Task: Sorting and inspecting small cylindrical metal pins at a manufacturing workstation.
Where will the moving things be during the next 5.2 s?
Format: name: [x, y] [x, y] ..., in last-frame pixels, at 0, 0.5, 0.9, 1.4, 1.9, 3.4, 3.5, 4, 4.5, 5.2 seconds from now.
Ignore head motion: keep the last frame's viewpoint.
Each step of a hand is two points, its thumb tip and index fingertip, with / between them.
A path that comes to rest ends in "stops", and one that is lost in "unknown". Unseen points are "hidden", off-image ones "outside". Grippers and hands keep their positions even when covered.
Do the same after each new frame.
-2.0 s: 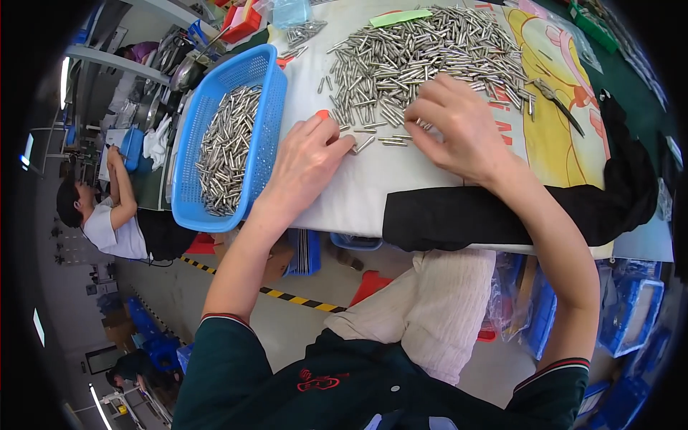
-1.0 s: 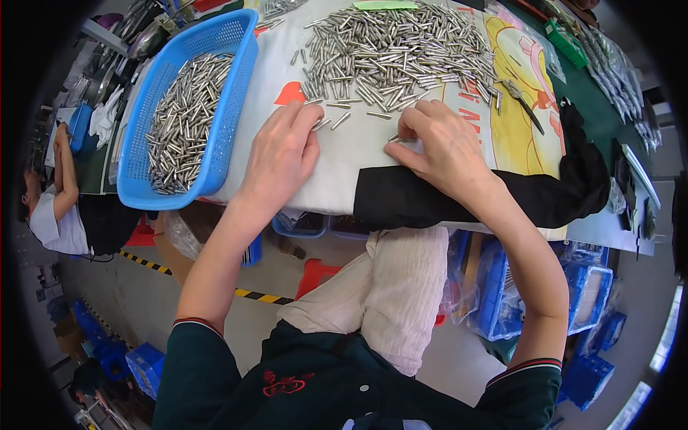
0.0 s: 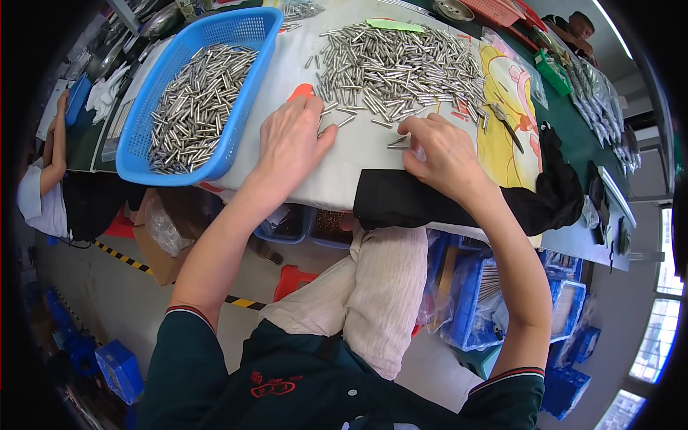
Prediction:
small bunch of silver metal pins: hidden hidden hidden hidden hidden [436, 70] [442, 70] [443, 76] [441, 79] [435, 85]
left hand: [326, 128]/[310, 116] [316, 132]/[313, 120] [310, 128]/[311, 123] [308, 126]/[310, 121] [312, 127]/[320, 118] [430, 70]/[431, 64] [439, 67]/[440, 62] [436, 75]/[439, 69] [434, 76]/[437, 75] [428, 82]/[431, 85]
right hand: [409, 151]/[408, 144] [403, 132]/[406, 131] [385, 115]/[390, 113] [379, 122]/[384, 120] [390, 130]/[385, 130] [437, 85]/[442, 80] [438, 86]/[443, 80] [439, 84]/[445, 77] [437, 86]/[442, 83] [433, 93]/[435, 93]

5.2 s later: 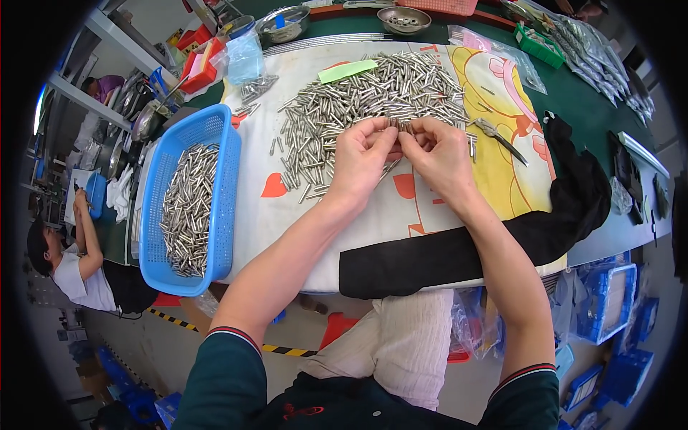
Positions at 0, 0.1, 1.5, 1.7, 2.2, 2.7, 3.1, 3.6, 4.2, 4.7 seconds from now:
left hand: [390, 128]/[397, 128] [391, 129]/[398, 128] [395, 134]/[405, 134] stops

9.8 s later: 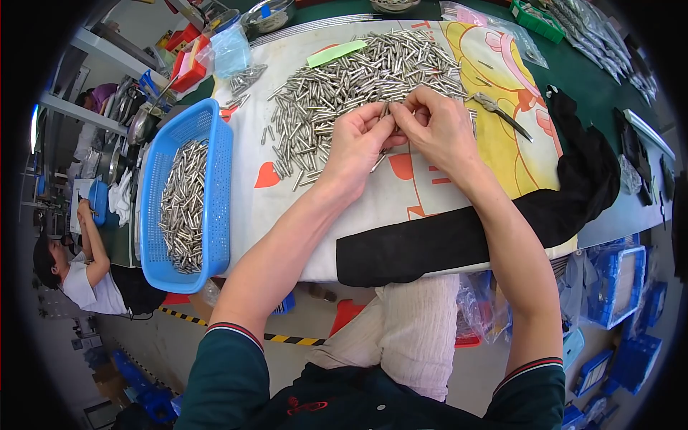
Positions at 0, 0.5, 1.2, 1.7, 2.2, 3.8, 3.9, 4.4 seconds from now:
small bunch of silver metal pins: [386, 110] [386, 109] [385, 110] [386, 109] [386, 111] [397, 112] [397, 112] [403, 115]
right hand: [391, 109]/[409, 117] [390, 108]/[408, 117] [391, 110]/[408, 117] [391, 109]/[408, 117] [392, 111]/[409, 117] [404, 103]/[412, 112] [402, 105]/[411, 112] [411, 103]/[399, 97]

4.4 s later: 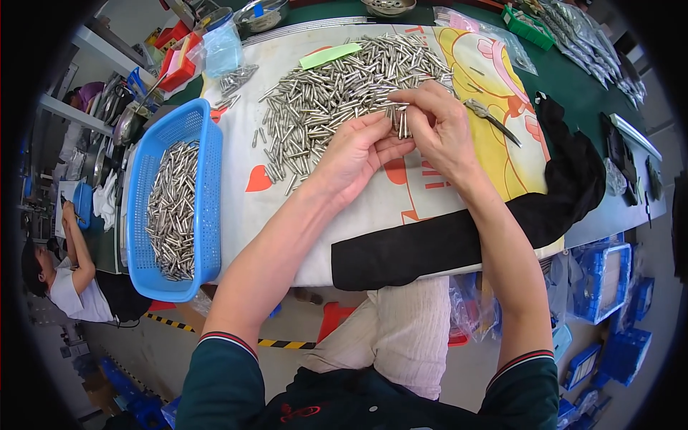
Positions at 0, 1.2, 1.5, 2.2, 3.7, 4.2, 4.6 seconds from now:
small bunch of silver metal pins: [399, 120] [395, 125] [383, 127] [392, 137] [389, 144] [386, 148] [385, 148]
left hand: [384, 116]/[403, 116] [386, 116]/[405, 121] [383, 111]/[398, 120] [391, 117]/[403, 108] [386, 124]/[406, 109] [372, 100]/[410, 119] [372, 100]/[411, 124]
right hand: [407, 109]/[395, 103] [401, 93]/[411, 123] [378, 115]/[396, 132] [378, 113]/[389, 130] [384, 113]/[387, 126] stops

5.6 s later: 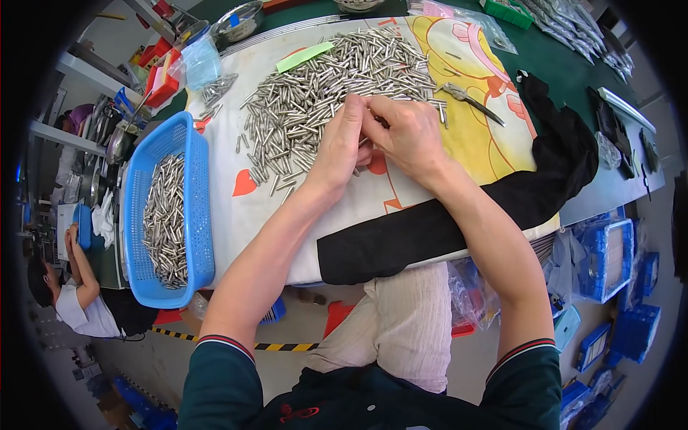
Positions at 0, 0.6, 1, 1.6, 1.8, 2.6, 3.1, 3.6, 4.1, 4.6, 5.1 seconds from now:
left hand: [344, 91]/[382, 120] [351, 92]/[384, 112] [330, 88]/[364, 101] [359, 109]/[354, 80] [366, 113]/[357, 80] [381, 116]/[363, 84] [375, 113]/[366, 89] [346, 93]/[364, 92] [362, 101]/[371, 105] [364, 103]/[373, 112] [367, 105]/[372, 110]
right hand: [353, 113]/[360, 112] [352, 109]/[358, 114] [357, 105]/[359, 110] [346, 116]/[359, 132] [345, 123]/[359, 138] [348, 131]/[352, 133] [346, 127]/[350, 136] [348, 119]/[359, 137] [352, 118]/[358, 130] stops

